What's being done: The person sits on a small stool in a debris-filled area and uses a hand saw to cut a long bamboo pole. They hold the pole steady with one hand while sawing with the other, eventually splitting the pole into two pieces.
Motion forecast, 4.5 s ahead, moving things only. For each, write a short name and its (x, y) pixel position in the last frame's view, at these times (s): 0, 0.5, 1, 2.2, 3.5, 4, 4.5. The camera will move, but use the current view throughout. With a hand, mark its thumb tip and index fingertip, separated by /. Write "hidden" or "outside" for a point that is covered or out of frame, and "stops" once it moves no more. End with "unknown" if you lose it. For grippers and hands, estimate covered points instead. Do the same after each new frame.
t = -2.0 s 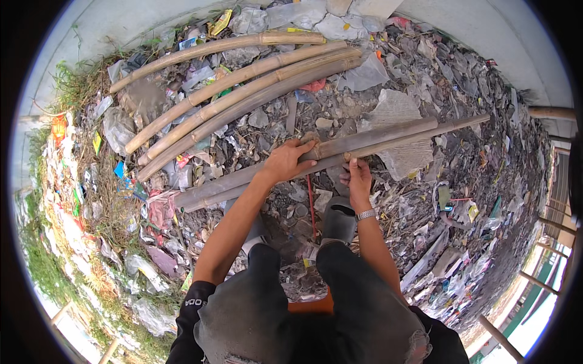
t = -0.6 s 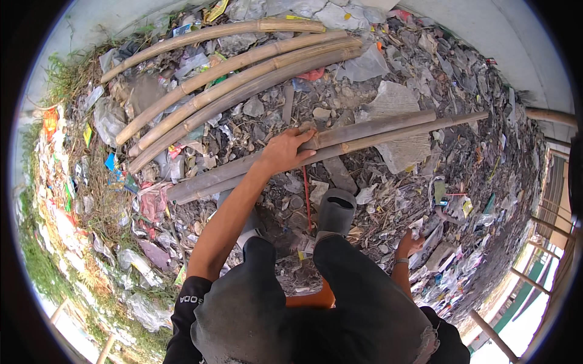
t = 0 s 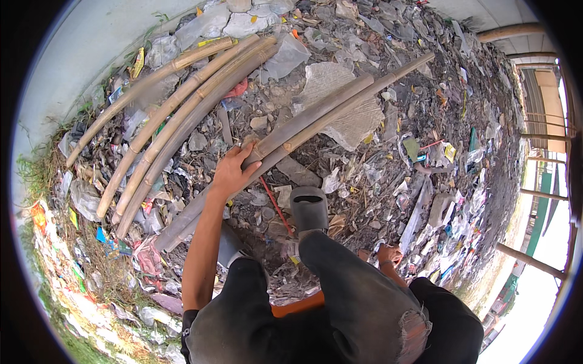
hand saw with orange handle: (414, 221) (413, 226) (413, 222) (427, 99) (402, 110) (385, 132) (366, 129)
shorter gray bamboo pole: (255, 155) (262, 151) (259, 152) (264, 149) (231, 139) stops
left hand: (258, 164)/(252, 143) (261, 163)/(254, 142) (258, 166)/(250, 145) (260, 165)/(254, 143) (260, 175)/(253, 154) (230, 204)/(224, 184) (214, 206)/(208, 187)
right hand: (381, 245)/(398, 245) (379, 268)/(381, 262) (382, 276)/(383, 274) (449, 134)/(450, 135) (429, 137)/(432, 139) (390, 188)/(398, 186) (384, 189)/(392, 185)

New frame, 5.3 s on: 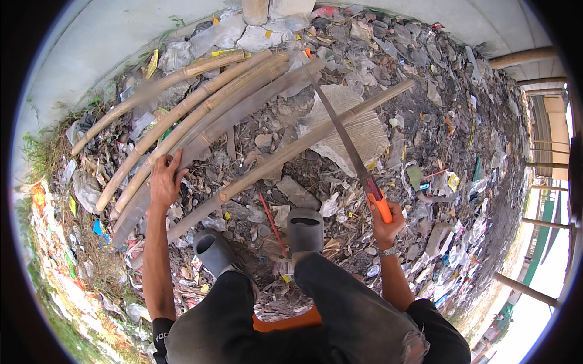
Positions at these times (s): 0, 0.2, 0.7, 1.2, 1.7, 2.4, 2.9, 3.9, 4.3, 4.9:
hand saw with orange handle: (353, 155) (352, 155) (336, 164) (313, 161) (317, 163) (323, 190) (320, 179) (315, 187) (313, 183) (313, 179)
long tan bamboo pole: (264, 168) (264, 168) (255, 173) (229, 174) (243, 159) (257, 173) (258, 175) (250, 178) stops
shorter gray bamboo pole: (205, 138) (162, 114) (164, 129) stops
left hand: (183, 170)/(179, 149) (136, 156)/(133, 135) (226, 208)/(220, 188) (266, 172)/(262, 140) (277, 149)/(268, 127) (285, 163)/(276, 160) (284, 163)/(277, 161) (276, 165)/(270, 164) stops
right hand: (373, 205)/(382, 205) (372, 205)/(381, 205) (360, 212)/(368, 210) (352, 213)/(356, 202) (365, 214)/(365, 195) (346, 226)/(354, 214) (340, 222)/(351, 221) (326, 227)/(331, 232) (329, 229)/(333, 233) (334, 227)/(338, 232)

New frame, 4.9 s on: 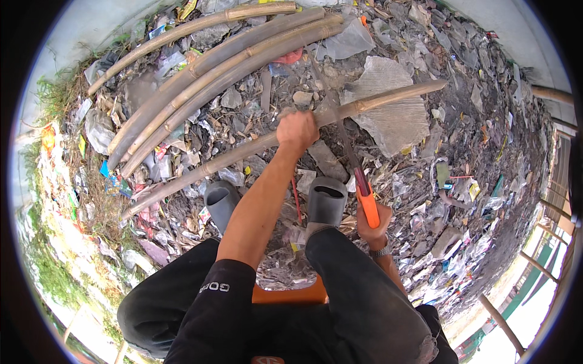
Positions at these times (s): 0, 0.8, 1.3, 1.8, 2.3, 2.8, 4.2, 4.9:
hand saw with orange handle: (349, 150) (357, 172) (360, 187) (352, 175) (359, 171) (353, 177) (355, 173) (349, 159)
right hand: (360, 205)/(362, 211) (365, 224)/(365, 229) (366, 235)/(367, 239) (359, 235)/(361, 234) (369, 226)/(371, 229) (360, 231)/(361, 238) (365, 234)/(365, 237) (359, 215)/(361, 219)

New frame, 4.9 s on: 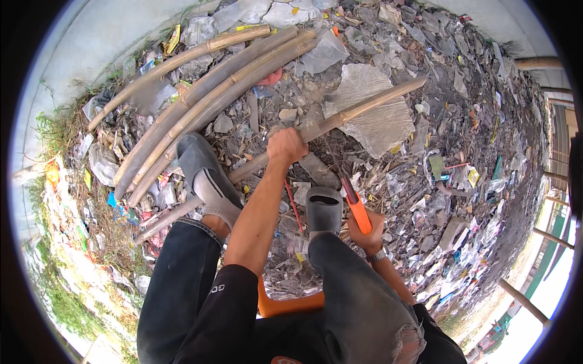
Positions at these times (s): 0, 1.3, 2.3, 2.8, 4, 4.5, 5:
hand saw with orange handle: (337, 166) (329, 155) (349, 197) (359, 214) (340, 179) (371, 152) (356, 154)
long tan bamboo pole: (271, 155) (271, 156) (270, 156) (271, 155) (270, 158) (271, 157) (264, 141)
left hand: (304, 145)/(293, 142) (304, 145)/(292, 141) (300, 145)/(288, 141) (303, 145)/(289, 141) (303, 149)/(291, 144) (306, 147)/(293, 141) (300, 136)/(287, 128)
right hand: (354, 218)/(357, 221) (348, 216)/(352, 217) (360, 248)/(364, 250) (366, 254)/(368, 254) (357, 232)/(360, 234) (412, 230)/(414, 222) (380, 224)/(384, 224)

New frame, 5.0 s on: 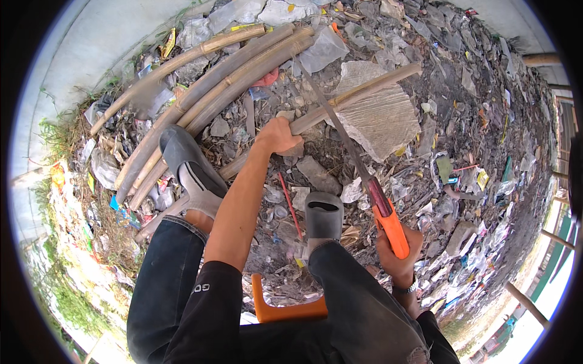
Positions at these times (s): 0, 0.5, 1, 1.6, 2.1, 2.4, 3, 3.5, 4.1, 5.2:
hand saw with orange handle: (355, 159) (347, 176) (337, 159) (338, 167) (341, 177) (343, 167) (421, 86) (345, 160) (356, 197) (320, 140)
long tan bamboo pole: (263, 145) (263, 150) (261, 149) (260, 150) (265, 160) (270, 162) (265, 155) (261, 153) stops
left hand: (300, 139)/(286, 130) (299, 138)/(289, 129) (300, 137)/(293, 127) (299, 138)/(291, 125) (302, 149)/(294, 141) (308, 153)/(296, 143) (298, 146)/(289, 139) (296, 141)/(283, 134) (302, 140)/(282, 138) (297, 140)/(281, 138)
right hand: (380, 235)/(384, 234) (370, 250)/(373, 247) (364, 230)/(369, 233) (364, 230)/(367, 230) (359, 235)/(361, 236) (367, 229)/(371, 230) (455, 229)/(457, 212) (374, 227)/(383, 232) (377, 258)/(385, 260) (348, 212)/(354, 207)

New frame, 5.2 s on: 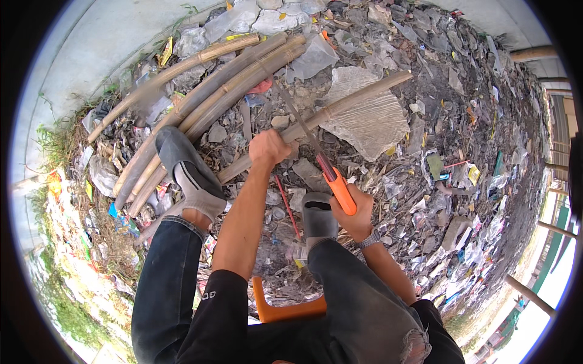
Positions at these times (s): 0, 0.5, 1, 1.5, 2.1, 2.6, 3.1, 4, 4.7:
hand saw with orange handle: (312, 143) (323, 162) (332, 175) (331, 146) (400, 121) (346, 161) (339, 179) (350, 195) (334, 173)
right hand: (342, 210)/(348, 205) (348, 213)/(354, 216) (354, 223)/(360, 227) (358, 195)/(363, 184) (476, 226)/(469, 211) (375, 226)/(383, 227) (366, 243)/(372, 247) (377, 251)/(380, 251) (359, 225)/(364, 229)

